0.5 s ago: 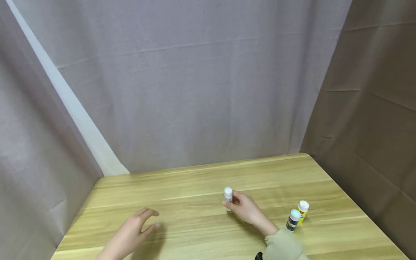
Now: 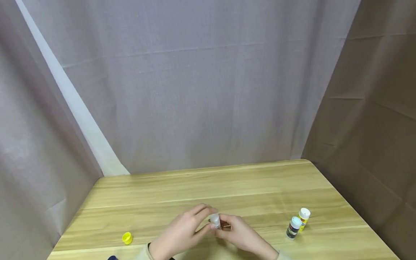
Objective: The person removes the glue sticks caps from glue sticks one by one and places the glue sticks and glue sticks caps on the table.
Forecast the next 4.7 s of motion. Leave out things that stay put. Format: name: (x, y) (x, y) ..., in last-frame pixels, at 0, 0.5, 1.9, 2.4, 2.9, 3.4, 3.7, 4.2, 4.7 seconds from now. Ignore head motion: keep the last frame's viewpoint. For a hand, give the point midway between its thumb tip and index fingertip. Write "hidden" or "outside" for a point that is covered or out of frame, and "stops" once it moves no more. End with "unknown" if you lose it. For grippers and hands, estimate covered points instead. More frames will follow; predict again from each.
white glue stick: (216, 227) (215, 245) (213, 250) (213, 251) (213, 251) (211, 255) (211, 254) (212, 248) (216, 239)
clear glue stick cap: (214, 219) (214, 238) (212, 243) (210, 240) (211, 246) (208, 248) (207, 244) (203, 239) (188, 223)
left hand: (223, 218) (227, 237) (224, 245) (222, 243) (224, 248) (220, 250) (219, 247) (216, 240) (203, 224)
right hand: (217, 225) (216, 241) (217, 250) (216, 249) (216, 251) (213, 253) (213, 252) (213, 249) (218, 244)

